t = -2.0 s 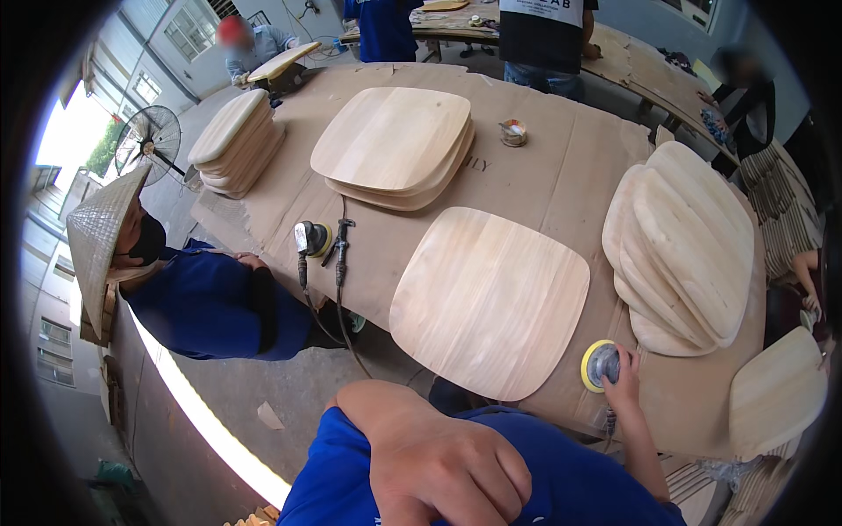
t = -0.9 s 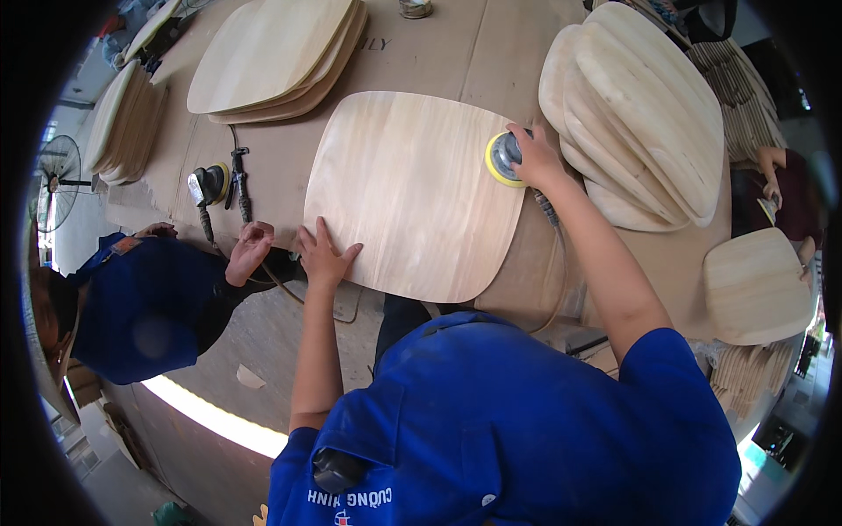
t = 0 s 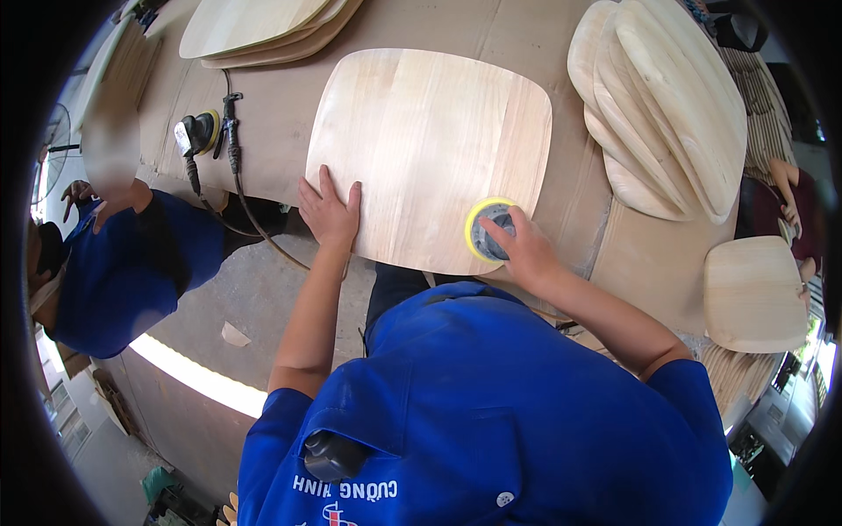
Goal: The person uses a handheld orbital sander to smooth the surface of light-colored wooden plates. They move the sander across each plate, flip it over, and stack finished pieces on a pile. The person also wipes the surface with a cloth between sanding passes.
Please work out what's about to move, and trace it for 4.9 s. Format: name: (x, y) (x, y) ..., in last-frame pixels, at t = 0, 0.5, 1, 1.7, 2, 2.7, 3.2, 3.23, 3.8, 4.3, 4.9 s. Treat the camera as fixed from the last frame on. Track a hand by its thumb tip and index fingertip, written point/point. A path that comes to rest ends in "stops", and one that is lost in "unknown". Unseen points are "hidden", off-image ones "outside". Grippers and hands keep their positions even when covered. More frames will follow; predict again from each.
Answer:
orbital sander with yellow pad: (492, 230) (536, 135) (472, 247) (522, 101) (472, 65) (360, 75) (493, 105) (494, 114) (468, 202) (484, 134) (473, 124)
left hand: (356, 186)/(321, 167) (362, 184)/(325, 166) (356, 186)/(321, 166) (358, 188)/(323, 168) (364, 190)/(327, 169) (365, 203)/(333, 176) (366, 189)/(333, 168) (366, 188)/(333, 167) (356, 225)/(316, 209) stops
right hand: (508, 254)/(484, 222) (546, 145)/(542, 103) (486, 267)/(456, 257) (528, 108)/(527, 73) (480, 66)/(475, 37) (375, 77)/(356, 60) (505, 116)/(497, 77) (507, 125)/(499, 84) (485, 216)/(459, 185) (499, 139)/(482, 106) (486, 128)/(472, 98)

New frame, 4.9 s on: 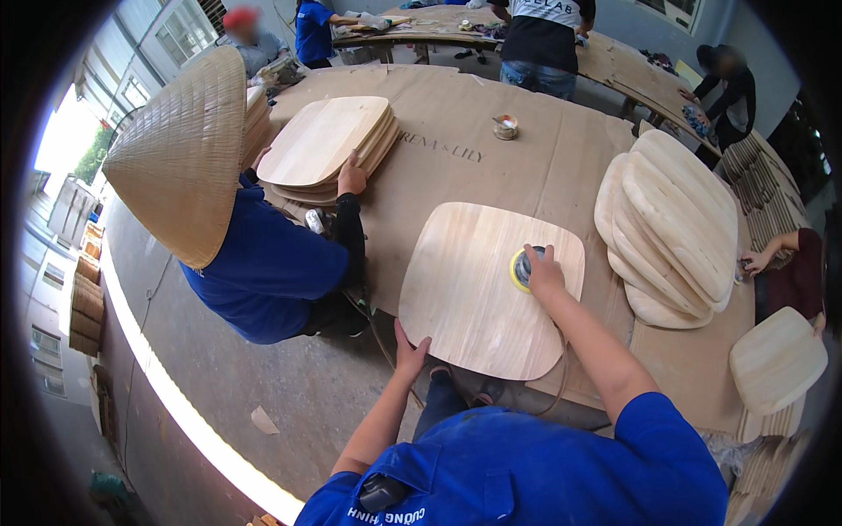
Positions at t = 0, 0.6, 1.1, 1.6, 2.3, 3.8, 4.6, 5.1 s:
orbital sander with yellow pad: (528, 268) (533, 248) (509, 287) (506, 305) (461, 264) (432, 234) (465, 336) (598, 356)
light wooden plate: (488, 288) (490, 287) (489, 285) (489, 286) (481, 279) (476, 274) (485, 281) (480, 290)
left hand: (428, 339)/(396, 318) (427, 340)/(396, 316) (429, 340)/(397, 315) (429, 340)/(398, 314) (434, 343)/(401, 319) (427, 335)/(408, 317) (399, 311)/(397, 305) (517, 378)/(531, 347)
right hand: (537, 271)/(528, 247) (541, 250)/(534, 226) (519, 298)/(509, 271) (518, 318)/(505, 291) (474, 270)/(460, 248) (446, 237)/(433, 222) (480, 348)/(454, 334) (604, 364)/(613, 329)

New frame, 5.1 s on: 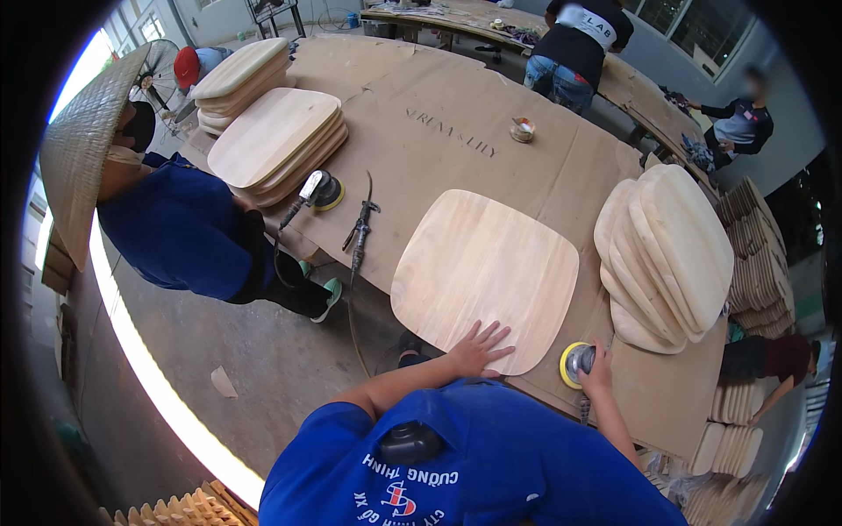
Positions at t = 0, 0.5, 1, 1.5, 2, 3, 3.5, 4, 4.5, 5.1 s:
orbital sander with yellow pad: (578, 364) (587, 365) (591, 361) (592, 364) stops
light wooden plate: (484, 280) (488, 282) (485, 245) (451, 160) (425, 108) stops
light wooden plate: (688, 245) (688, 245) (688, 245) (688, 245) (688, 245) (688, 242) (672, 235) (667, 239) (639, 256) (624, 272)
left hand: (495, 374)/(514, 346) (497, 377)/(520, 363) (496, 338)/(515, 325) (474, 239)/(489, 226) (439, 166)/(439, 146) (552, 253)/(551, 245) (639, 197)/(616, 185) (629, 186)/(621, 189) (594, 268)/(586, 256) (571, 217)/(570, 227)
right hand: (580, 374)/(594, 341) (586, 374)/(602, 346) (584, 377)/(602, 352) (586, 386)/(608, 364) (584, 387)/(610, 368) (700, 296)/(711, 293) (695, 305)/(704, 312) (682, 310)/(696, 315) (684, 334)/(686, 336) (640, 344)/(632, 331)

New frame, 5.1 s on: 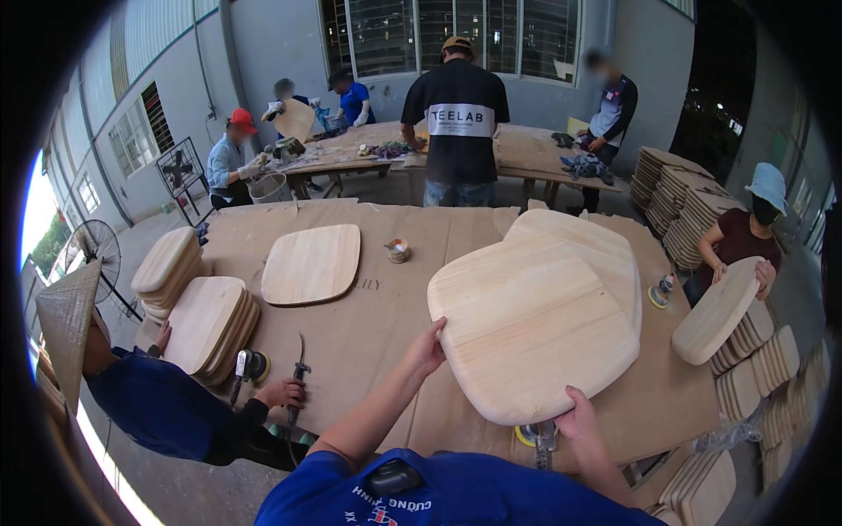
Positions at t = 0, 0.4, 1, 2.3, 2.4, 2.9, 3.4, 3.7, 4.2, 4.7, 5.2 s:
light wooden plate: (531, 331) (533, 352) (485, 352) (400, 400) (406, 397) (404, 391) stops
left hand: (444, 318)/(454, 324) (434, 352)/(437, 359) (436, 410)/(447, 421) (341, 420)/(328, 416) (357, 425)/(335, 412) (477, 436)/(479, 408) (437, 382)/(431, 358) unknown
right hand: (567, 388)/(560, 378) (590, 398)/(593, 376) (497, 319)/(502, 284) (464, 420)/(475, 417) (473, 428)/(485, 429) (486, 416)/(490, 427) (482, 434)/(487, 439) (475, 434)/(485, 437) (474, 444)/(488, 442) (472, 439)/(485, 436) (466, 432)/(477, 429)

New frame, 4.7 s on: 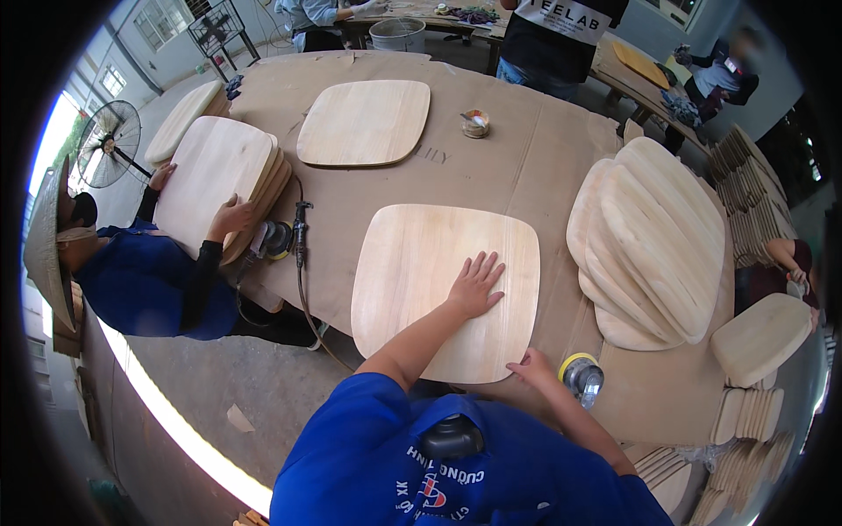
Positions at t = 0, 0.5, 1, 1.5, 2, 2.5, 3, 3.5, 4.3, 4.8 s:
light wooden plate: (445, 291) (444, 289) (435, 264) (383, 191) (367, 124) (362, 118) stops
light wooden plate: (666, 234) (666, 234) (666, 234) (666, 234) (666, 234) (666, 234) (665, 232) (639, 249) (591, 307) (551, 270)
left hand: (501, 295)/(501, 264) (379, 322)/(353, 310) (360, 281)/(356, 285) (312, 207)/(314, 215) (290, 144)/(302, 142) (360, 143)/(361, 148) (600, 194)/(589, 191) (587, 267)/(574, 250) (494, 284)/(482, 290) (492, 297)/(494, 288)
right hand: (506, 365)/(519, 364) (502, 355)/(512, 353) (498, 309)/(498, 314) (442, 205)/(446, 213) (422, 120)/(434, 124) (414, 189)/(413, 183) (670, 297)/(677, 286) (637, 331)/(634, 324) (641, 385)/(646, 354) (590, 271)/(623, 212)

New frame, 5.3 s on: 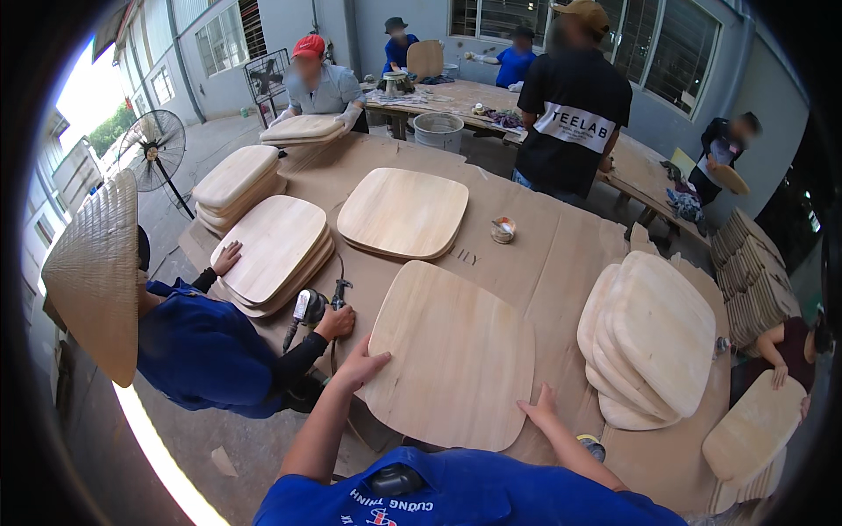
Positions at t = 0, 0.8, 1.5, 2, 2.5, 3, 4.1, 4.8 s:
light wooden plate: (450, 356) (465, 376) stops
left hand: (393, 354)/(384, 334) (442, 340)/(419, 318) (535, 375)/(540, 349) (489, 368)/(480, 341) (496, 423)/(498, 393) (413, 412)/(400, 384) (521, 400)/(534, 376) (467, 369)/(465, 344)
right hand: (515, 402)/(537, 383) (519, 430)/(530, 424) (515, 430)/(527, 421) (517, 429)/(526, 419) (517, 428)/(528, 418) (517, 427)/(527, 415) (524, 422)/(525, 424) (519, 430)/(526, 427)

